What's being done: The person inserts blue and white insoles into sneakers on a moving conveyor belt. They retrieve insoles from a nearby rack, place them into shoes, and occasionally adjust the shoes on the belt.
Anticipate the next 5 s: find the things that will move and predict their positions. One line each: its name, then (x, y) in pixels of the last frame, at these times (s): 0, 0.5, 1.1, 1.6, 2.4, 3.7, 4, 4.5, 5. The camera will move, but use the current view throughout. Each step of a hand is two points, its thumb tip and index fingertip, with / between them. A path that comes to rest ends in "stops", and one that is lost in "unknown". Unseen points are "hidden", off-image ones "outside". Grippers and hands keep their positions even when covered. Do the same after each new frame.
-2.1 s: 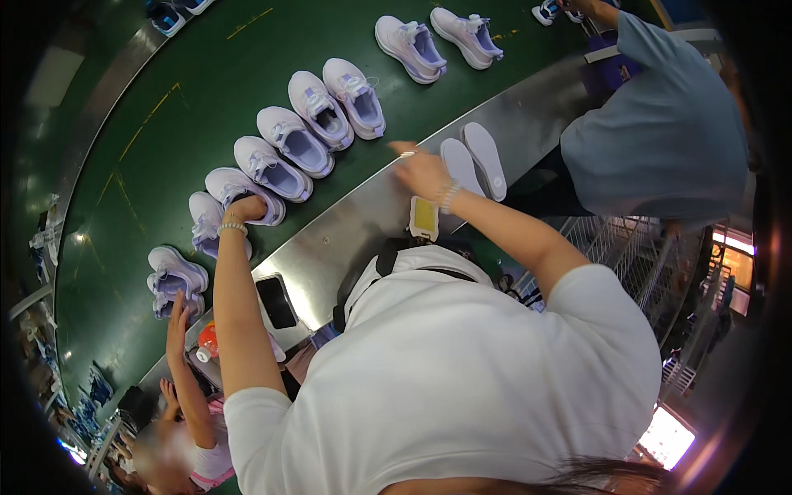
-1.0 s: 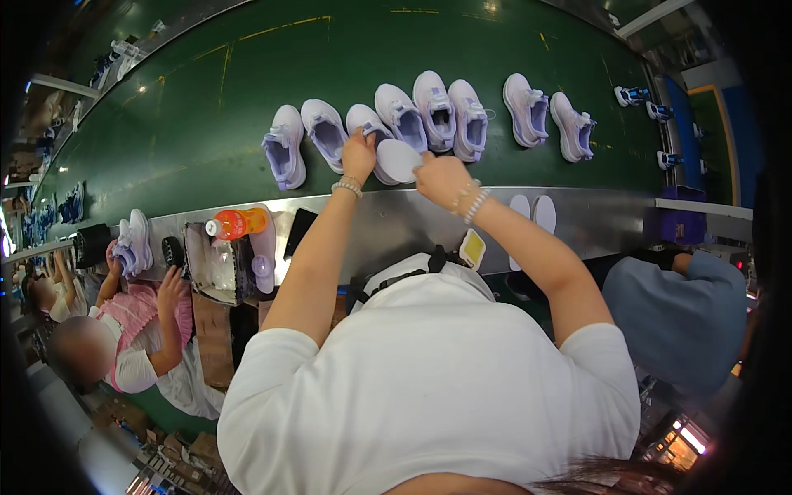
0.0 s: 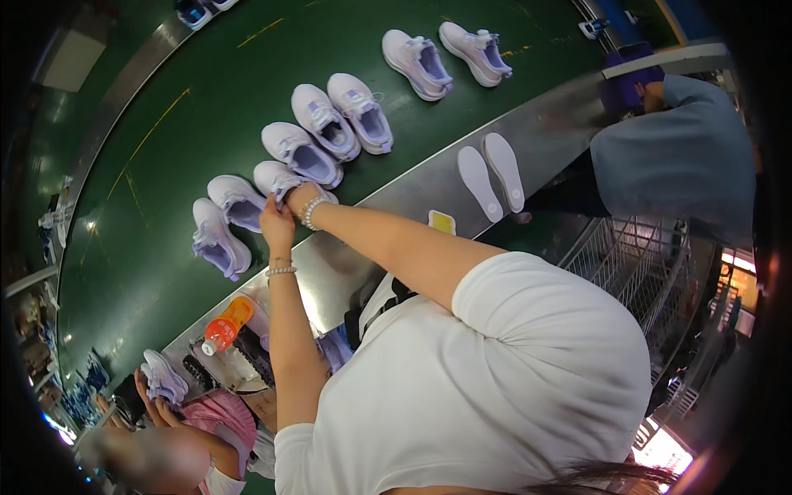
lavender sneaker: (282, 184) (283, 188) (281, 188) (284, 192) (265, 199) stops
white insole: (504, 171) (504, 171) (504, 171) (512, 155) (517, 155) hidden hidden hidden hidden
left hand: (285, 204)/(275, 193) (291, 210)/(283, 201) (307, 195)/(297, 190) (311, 210)/(306, 205) (333, 180)/(321, 177) (308, 175)/(297, 166) (307, 182)/(298, 169) (307, 178)/(295, 170) (326, 169)/(315, 162)
right hand: (286, 199)/(283, 188) (324, 215)/(316, 206) (326, 220)/(325, 216) (508, 163)/(524, 150) (516, 170)/(530, 164) (318, 170)/(325, 168) (315, 169)/(314, 161) (327, 181)/(323, 170) (354, 199)/(344, 185)

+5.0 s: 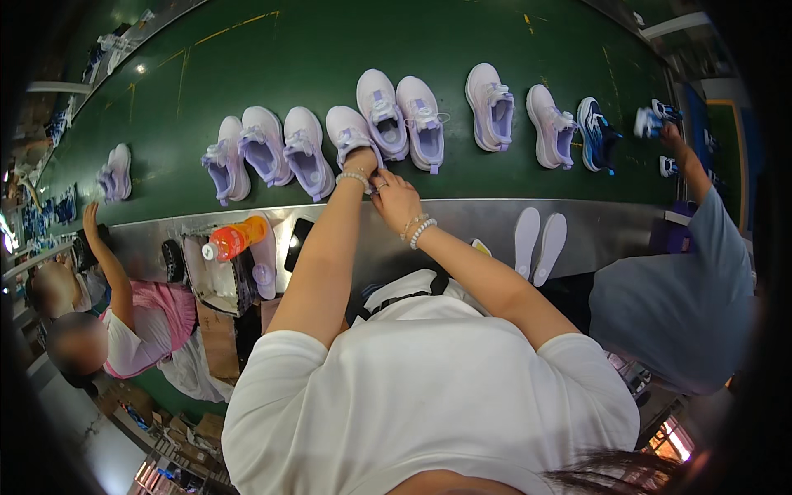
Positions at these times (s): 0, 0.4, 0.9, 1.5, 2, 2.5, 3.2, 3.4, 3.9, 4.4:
lavender sneaker: (421, 123) (421, 123) (413, 123) (437, 144) (434, 143) (431, 148) (425, 136) (426, 136) (427, 133) (432, 140)
white insole: (549, 247) (549, 247) (550, 238) (553, 214) (479, 186) (457, 191) hidden hidden hidden hidden
left hand: (369, 154)/(363, 143) (365, 193)/(362, 194) (403, 158)/(399, 145) (434, 175)/(424, 156) (428, 136)/(423, 133) (429, 143)/(421, 145) (428, 157)/(423, 137) stops
right hand: (376, 197)/(375, 181) (396, 214)/(393, 202) (533, 253)/(557, 252) (539, 228)/(553, 219) (473, 173)/(470, 179) (451, 175)/(450, 181) (434, 160)/(440, 163) (427, 153)/(432, 155) (427, 149)/(431, 147) (441, 181)/(440, 165)

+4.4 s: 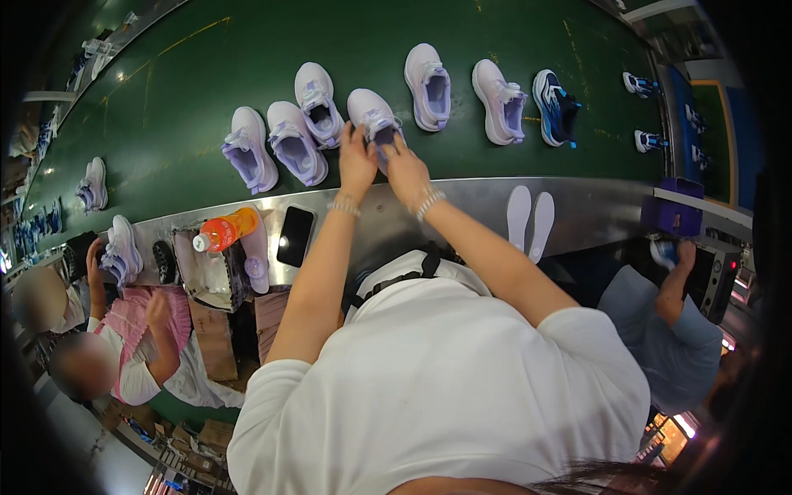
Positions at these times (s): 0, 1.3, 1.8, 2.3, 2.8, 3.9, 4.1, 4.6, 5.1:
lavender sneaker: (375, 124) (359, 127) stops
lavender sneaker: (428, 87) (446, 97) (448, 101) (479, 120) (466, 120) (451, 117) (457, 116) (459, 121) (451, 120)
white insole: (519, 217) (519, 217) (533, 213) (518, 183) (528, 152) hidden hidden hidden hidden
left hand: (369, 143)/(364, 127) (365, 147)/(361, 147) (448, 144)/(446, 126) (485, 171)/(486, 171) (465, 122)/(450, 100) (442, 128)/(444, 109) (450, 127)/(451, 108) (457, 144)/(452, 135) (448, 146)/(441, 142)
right hand: (388, 163)/(386, 149) (441, 141)/(451, 126) (517, 224)/(533, 219) (499, 209)/(508, 191) (517, 178)/(517, 165) (437, 126)/(434, 118) (444, 125)/(444, 117) (475, 172)/(477, 158) (460, 158)/(468, 151)

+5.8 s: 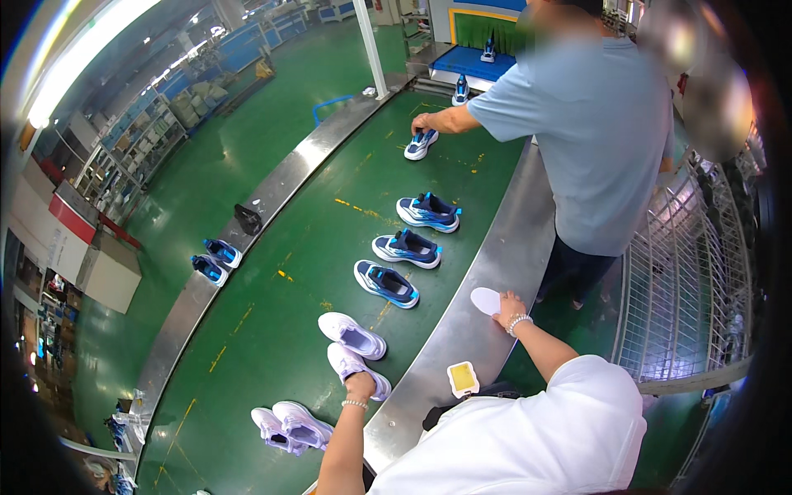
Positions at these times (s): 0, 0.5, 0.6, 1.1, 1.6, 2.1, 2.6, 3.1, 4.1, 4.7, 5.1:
lavender sneaker: (351, 335) (374, 341) (379, 341) (370, 339) (374, 339) (368, 338) (375, 338) (372, 344) stops
white insole: (493, 304) (469, 319) (445, 335) (397, 360) (415, 337) hidden hidden hidden hidden hidden hidden
left hand: (371, 381)/(365, 376) (398, 354)/(389, 352) (406, 352)/(399, 349) (383, 360)/(383, 354) (372, 337)/(363, 335) (371, 350)/(364, 340) (373, 357)/(368, 344) (381, 357)/(368, 350) (402, 359)/(401, 360) (395, 365)/(382, 365) (395, 371)/(378, 364)
right hand: (494, 316)/(503, 296) (471, 311)/(470, 305) (446, 326)/(442, 322) (418, 381)/(415, 350) (410, 337)/(417, 342) (384, 348)/(389, 347) (377, 352)/(374, 345) (402, 365)/(399, 354) (410, 363)/(403, 356) (430, 364)/(411, 359) (411, 311)/(403, 292)

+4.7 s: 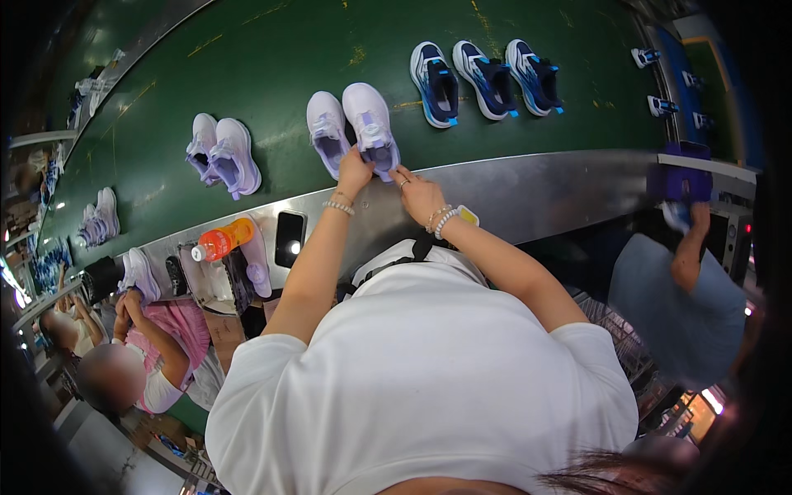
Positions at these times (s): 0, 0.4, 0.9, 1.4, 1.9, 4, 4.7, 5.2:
navy and blue sneaker: (434, 84) (436, 84) (479, 82) (352, 145) stops
left hand: (373, 162)/(362, 152) (369, 168)/(361, 147) (382, 161)/(372, 156) (392, 156)/(386, 140) (574, 349)/(579, 339) unknown
right hand: (406, 193)/(394, 172) (437, 131)/(447, 108) (481, 106)/(493, 109) (519, 229)/(526, 220) (452, 436)/(450, 427) outside outside outside

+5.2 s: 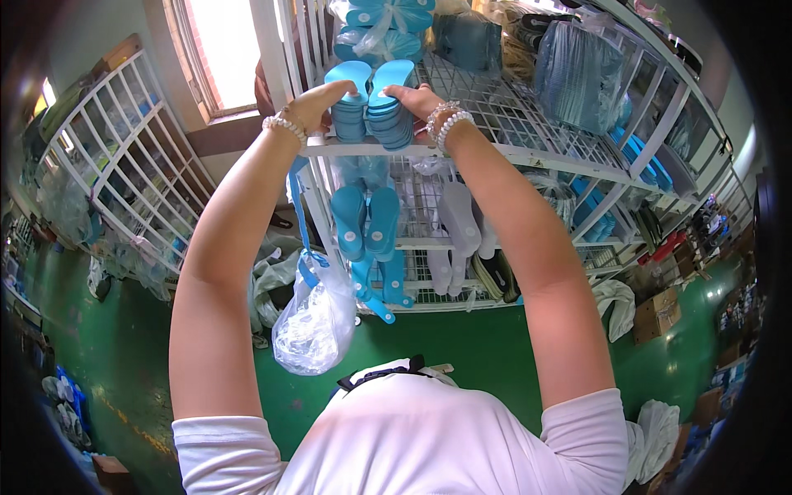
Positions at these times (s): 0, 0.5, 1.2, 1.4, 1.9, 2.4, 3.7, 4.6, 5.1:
stack of blue insoles: (348, 99) (374, 93) (451, 152) (604, 302) hidden hidden hidden hidden hidden
stack of blue insoles: (391, 103) (480, 143) hidden hidden hidden hidden hidden hidden hidden
left hand: (356, 89)/(347, 100) (349, 92)/(356, 88) (398, 204)/(386, 167) (557, 311)/(557, 290) unknown
right hand: (383, 91)/(413, 98) (496, 163)/(492, 153) unknown

